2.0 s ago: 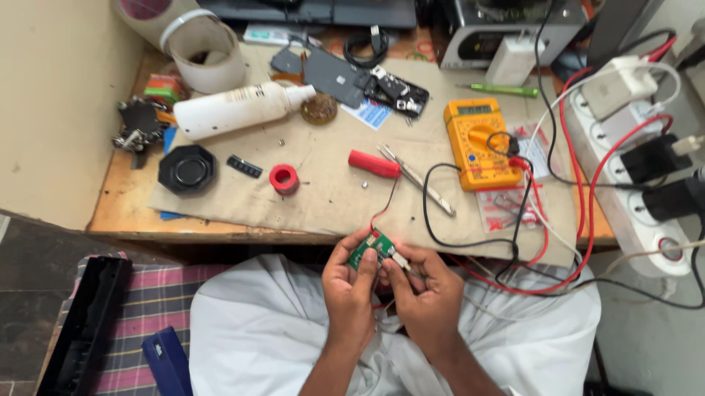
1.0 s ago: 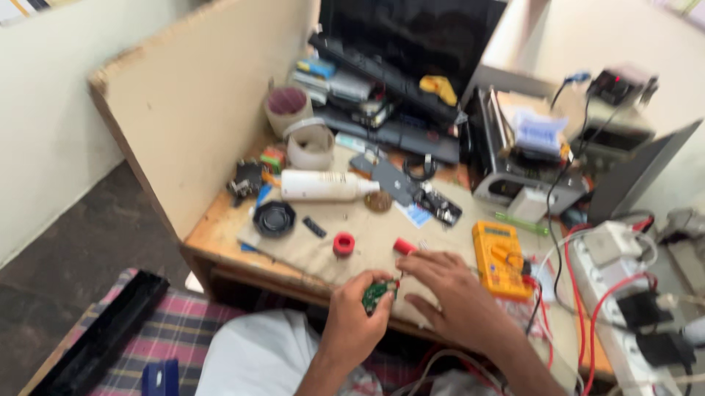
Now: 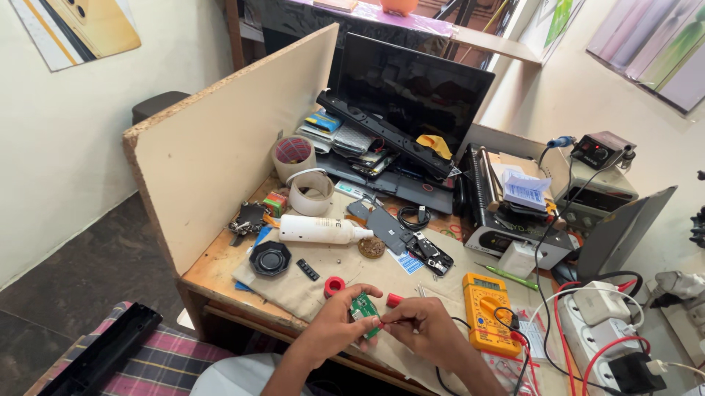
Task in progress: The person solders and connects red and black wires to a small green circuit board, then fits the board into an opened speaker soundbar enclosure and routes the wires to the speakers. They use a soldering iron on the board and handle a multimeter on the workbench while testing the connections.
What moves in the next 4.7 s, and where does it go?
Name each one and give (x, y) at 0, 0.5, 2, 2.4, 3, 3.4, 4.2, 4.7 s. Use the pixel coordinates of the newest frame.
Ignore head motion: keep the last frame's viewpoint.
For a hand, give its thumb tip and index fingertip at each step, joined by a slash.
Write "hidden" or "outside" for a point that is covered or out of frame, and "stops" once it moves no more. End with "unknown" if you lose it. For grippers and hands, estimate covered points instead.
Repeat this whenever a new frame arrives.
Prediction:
small green circuit board: (365, 314) (428, 303) (401, 275) (400, 268) (400, 267) (401, 272) hidden hidden
black soundbar half with speakers: (386, 134) (386, 134) (386, 134) (386, 134) (386, 134) (386, 134) (346, 151) (359, 143)
left hand: (378, 319)/(382, 297) (440, 308)/(441, 292) (407, 279)/(411, 269) (405, 272)/(409, 262) (406, 271)/(409, 261) (408, 276)/(410, 266) (369, 239)/(370, 230) unknown
right hand: (388, 330)/(384, 325) (445, 316)/(440, 314) (412, 288)/(411, 282) (411, 279)/(410, 275) (411, 275)/(409, 271) (413, 280)/(410, 277) (362, 165)/(367, 146) (367, 143)/(372, 135)

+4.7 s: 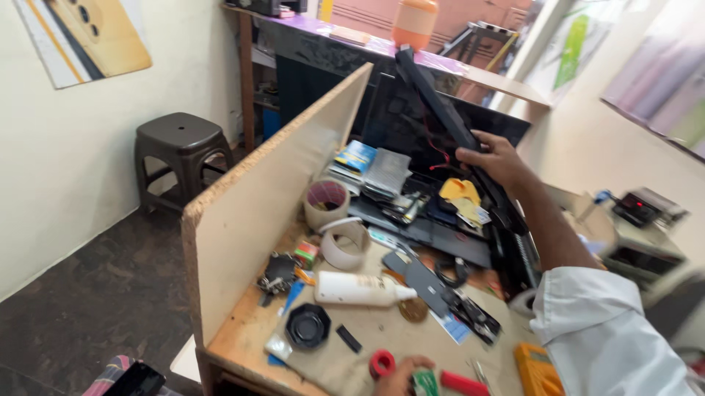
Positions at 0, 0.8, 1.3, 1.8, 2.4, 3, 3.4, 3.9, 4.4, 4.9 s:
small green circuit board: hidden outside outside outside (404, 342) (413, 334) (419, 323) (420, 332) (445, 349) (475, 373)
black soundbar half with speakers: (468, 148) (418, 363) (413, 344) (479, 287) stops
right hand: (454, 153)/(461, 135) (425, 333)/(411, 315) (429, 321)/(422, 312) (518, 315)/(507, 287) (458, 347)/(455, 324) (482, 352)/(472, 323) (483, 362)/(481, 333) (515, 343)/(504, 324) (524, 306)/(513, 288) (556, 347)/(534, 328)

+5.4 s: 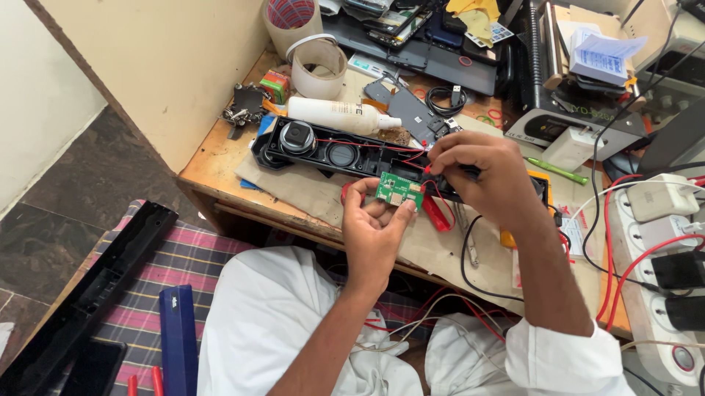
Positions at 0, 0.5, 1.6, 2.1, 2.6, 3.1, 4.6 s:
small green circuit board: (400, 191) (398, 188) (401, 170) (406, 167) (409, 165) (400, 173) (449, 130)
red cylindrical battery with wires: (435, 213) (435, 213) (440, 206) (439, 200) stops
left hand: (409, 203)/(385, 185) (404, 201)/(390, 181) (406, 181)/(385, 158) (413, 184)/(389, 157) (407, 186)/(388, 156) (389, 194)/(391, 170) (399, 160)/(390, 140)
right hand: (448, 173)/(436, 167) (443, 169)/(437, 157) (454, 225)/(461, 196) (453, 190)/(464, 169) (434, 189)/(438, 148) (438, 173)/(415, 129) (482, 121)/(469, 125)

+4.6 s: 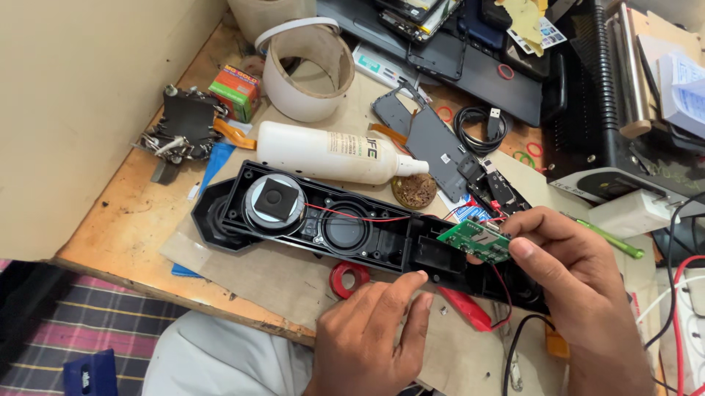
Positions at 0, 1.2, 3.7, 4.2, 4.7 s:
small green circuit board: (477, 240) (442, 254) hidden hidden hidden
long black soundbar back cover: (24, 303) (24, 303) (8, 336) (182, 316) (286, 310)
left hand: (424, 295)/(417, 274) (433, 316)/(421, 303) outside unknown
right hand: (521, 245)/(501, 238) (462, 294)/(459, 253) unknown

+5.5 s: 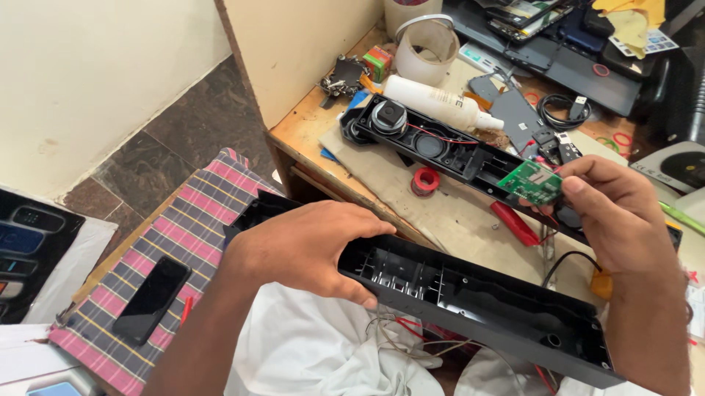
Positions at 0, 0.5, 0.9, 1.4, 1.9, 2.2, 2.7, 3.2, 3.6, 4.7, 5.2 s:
small green circuit board: (531, 183) (522, 183) (518, 182) (516, 187) (498, 214) (500, 218) (525, 198) (530, 198) (523, 199) (607, 214) (631, 213)
long black soundbar back cover: (419, 286) (401, 275) (411, 263) (404, 251) (425, 231) (430, 234) (437, 237) (437, 235) (434, 235) (363, 312) (352, 321)
left hand: (367, 310)/(388, 228) (362, 313)/(388, 226) (375, 301)/(407, 218) (375, 291)/(412, 205) (401, 270)/(430, 189) (402, 271)/(427, 193) (402, 267)/(429, 195) (405, 266)/(428, 195) (403, 267)/(427, 194) (352, 344)/(360, 272) (327, 358)/(327, 289)
right hand: (572, 183)/(558, 185) (562, 190)/(551, 191) (552, 192)/(550, 200) (548, 201)/(548, 203) (534, 228)/(535, 222) (538, 231)/(541, 225) (570, 206)/(569, 207) (571, 207)/(570, 206) (562, 208)/(562, 206) (643, 223)/(640, 210) (663, 235)/(648, 223)

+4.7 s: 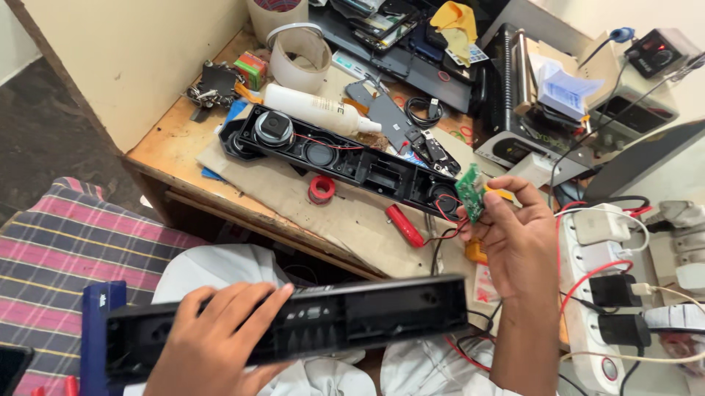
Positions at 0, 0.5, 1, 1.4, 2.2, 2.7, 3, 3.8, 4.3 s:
small green circuit board: (471, 192) (484, 188) (430, 238) (405, 253) (356, 282) (333, 308) (326, 315) (319, 340) (324, 344)
long black soundbar back cover: (292, 328) (285, 341) (279, 327) (243, 336) (197, 328) (202, 318) (201, 316) (220, 322) (218, 330)
left hand: (286, 364)/(282, 289) (265, 388)/(252, 317) (248, 352)/(248, 318) (222, 372)/(204, 320) (196, 367)/(161, 322) (199, 362)/(187, 335) (197, 370)/(186, 341) (208, 385)/(193, 350) (199, 359)/(180, 310)
right hand: (494, 195)/(491, 186) (505, 201)/(495, 193) (497, 214)/(492, 223) (481, 221)/(483, 219) (356, 297)/(360, 273) (348, 324)/(341, 298) (341, 336)/(333, 304) (329, 362)/(318, 321) (338, 353)/(324, 322)

